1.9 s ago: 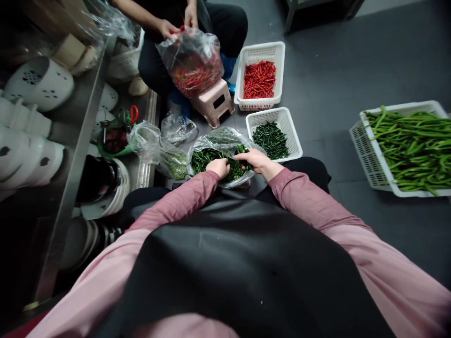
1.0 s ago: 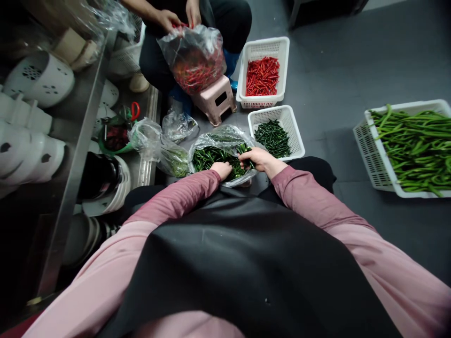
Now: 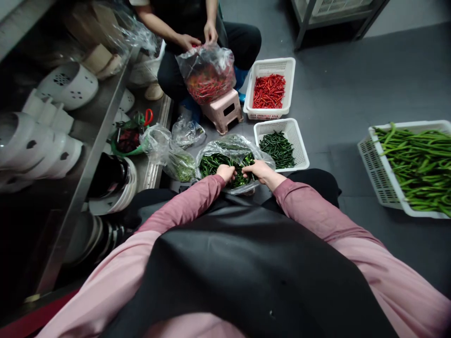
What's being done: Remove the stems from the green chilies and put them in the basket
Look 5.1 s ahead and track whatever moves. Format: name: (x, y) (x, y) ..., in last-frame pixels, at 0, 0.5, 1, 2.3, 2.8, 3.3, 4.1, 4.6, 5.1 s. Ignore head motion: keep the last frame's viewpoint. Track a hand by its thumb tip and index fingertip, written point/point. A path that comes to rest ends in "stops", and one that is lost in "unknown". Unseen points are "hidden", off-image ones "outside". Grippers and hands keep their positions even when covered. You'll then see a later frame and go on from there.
handful of green chilies: (247, 169) (241, 169) (265, 153) hidden hidden hidden hidden hidden hidden
handful of green chilies: hidden hidden hidden hidden hidden (229, 179) (234, 174) (241, 180) (235, 175)
left hand: (236, 167)/(237, 176) (237, 165)/(236, 181) (228, 180)/(229, 174) (237, 178)/(239, 182) (235, 173)/(237, 178) (232, 166)/(230, 169) (233, 169)/(229, 175) (245, 188)/(237, 193) (233, 170)/(230, 182)
right hand: (241, 170)/(244, 167) (238, 177)/(240, 170) (256, 153)/(258, 155) unknown

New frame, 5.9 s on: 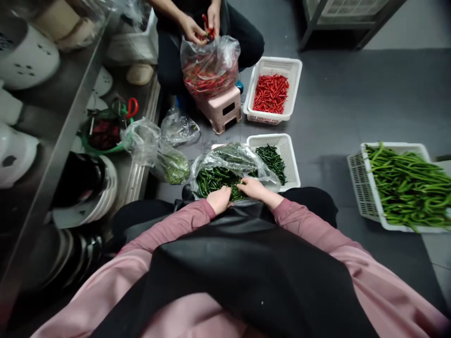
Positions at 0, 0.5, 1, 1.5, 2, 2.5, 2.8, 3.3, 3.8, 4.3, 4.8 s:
handful of green chilies: (240, 184) (246, 180) (240, 178) (244, 179) (240, 197) (243, 186) (241, 187) (243, 187) (242, 187) (245, 188) (246, 190)
left hand: (232, 199)/(230, 193) (223, 177)/(221, 176) (237, 171)/(229, 172) (236, 170)/(233, 175) (240, 179)/(234, 184) (237, 195)/(246, 183) (239, 198)/(245, 186) (235, 193)/(231, 194) (241, 182)/(236, 188) (248, 174)/(246, 180) (244, 200)/(237, 204)
right hand: (237, 186)/(240, 190) (238, 184)/(239, 185) (234, 180)/(232, 171) (237, 184)/(239, 188) (245, 200)/(238, 198) (235, 188)/(238, 185) (235, 190)/(237, 188) (234, 186)/(242, 189) (236, 177)/(240, 182) (232, 187)/(236, 183) (237, 178)/(241, 184)

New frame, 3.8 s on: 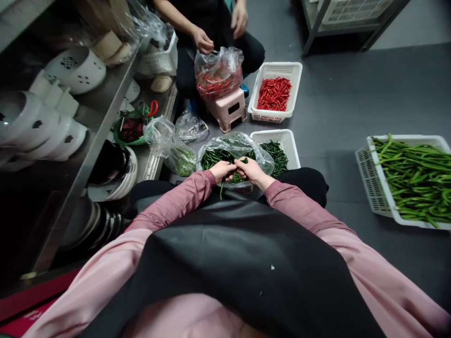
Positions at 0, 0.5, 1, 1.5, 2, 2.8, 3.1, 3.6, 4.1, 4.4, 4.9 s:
handful of green chilies: (241, 168) (243, 168) (245, 172) (255, 159) (261, 145) (272, 146) (246, 156) (239, 191) (242, 167) (246, 165) (253, 163)
left hand: (240, 163)/(236, 169) (246, 155)/(245, 162) (242, 179)/(236, 183) (220, 154)/(228, 148) (227, 141)/(229, 137) (210, 136)/(212, 136) (200, 171)/(202, 167) (211, 171)/(208, 172) (239, 148)/(235, 150) (237, 153)/(236, 159) (224, 166)/(220, 166)
right hand: (235, 159)/(240, 164) (231, 165)/(236, 164) (237, 161)/(240, 166) (257, 161)/(254, 146) (260, 150)/(257, 139) (269, 138)/(270, 138) (248, 158)/(243, 152) (242, 191)/(234, 186) (231, 163)/(236, 162) (238, 155)/(243, 157) (247, 151)/(250, 153)

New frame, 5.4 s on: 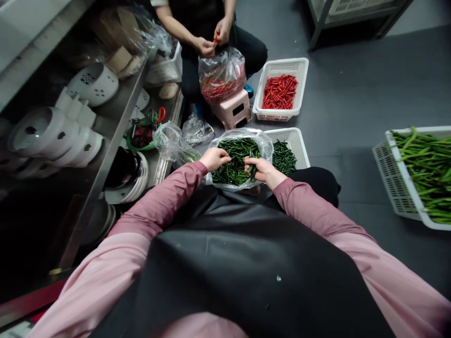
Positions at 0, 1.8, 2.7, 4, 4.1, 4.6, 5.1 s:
handful of green chilies: (252, 170) (246, 179) (241, 181) (249, 172) (245, 170) (252, 170) (248, 172)
left hand: (231, 159)/(228, 163) (211, 168)/(210, 169) (209, 165)/(207, 167) (235, 162)/(229, 165) (240, 165)/(236, 168) (236, 168)/(230, 169) (245, 167)/(240, 170)
right hand: (243, 162)/(245, 159) (242, 186)/(244, 181) (238, 190)/(239, 187) (241, 164)/(245, 163) (241, 160)/(244, 160) (244, 160)/(248, 162) (241, 162)/(245, 162)

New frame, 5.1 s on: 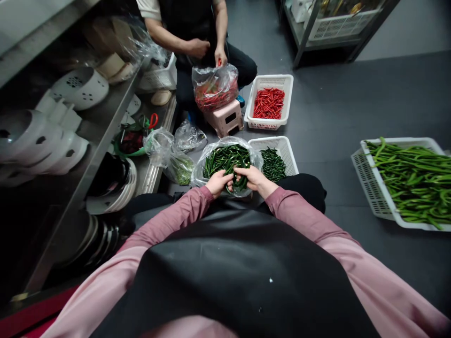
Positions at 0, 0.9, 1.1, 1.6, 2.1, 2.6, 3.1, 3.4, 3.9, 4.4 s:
handful of green chilies: (240, 178) (242, 179) (243, 179) (246, 182) (244, 181) (242, 180) (251, 177) (252, 179) (254, 177) (246, 182)
left hand: (238, 173)/(233, 176) (239, 174)/(235, 180) (236, 173)/(230, 176) (233, 177)/(229, 181) (240, 173)/(234, 176) (239, 165)/(238, 173) (245, 179)/(241, 185) (249, 179)/(243, 187) (239, 169)/(235, 179) (242, 163)/(241, 166)

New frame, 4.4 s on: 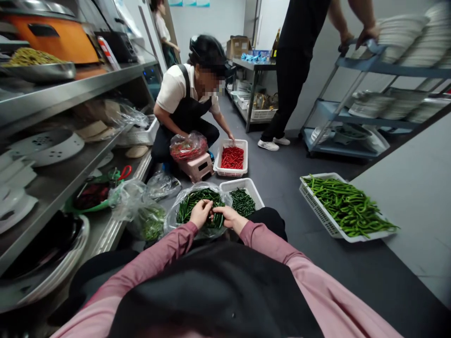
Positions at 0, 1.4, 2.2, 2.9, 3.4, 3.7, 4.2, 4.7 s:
handful of green chilies: (218, 219) (227, 208) hidden hidden hidden hidden hidden hidden
left hand: (213, 201)/(212, 204) (202, 221)/(205, 221) (197, 196)/(197, 199) (209, 200)/(212, 204) (207, 198)/(210, 203) unknown
right hand: (211, 210)/(212, 209) (223, 200)/(223, 199) unknown

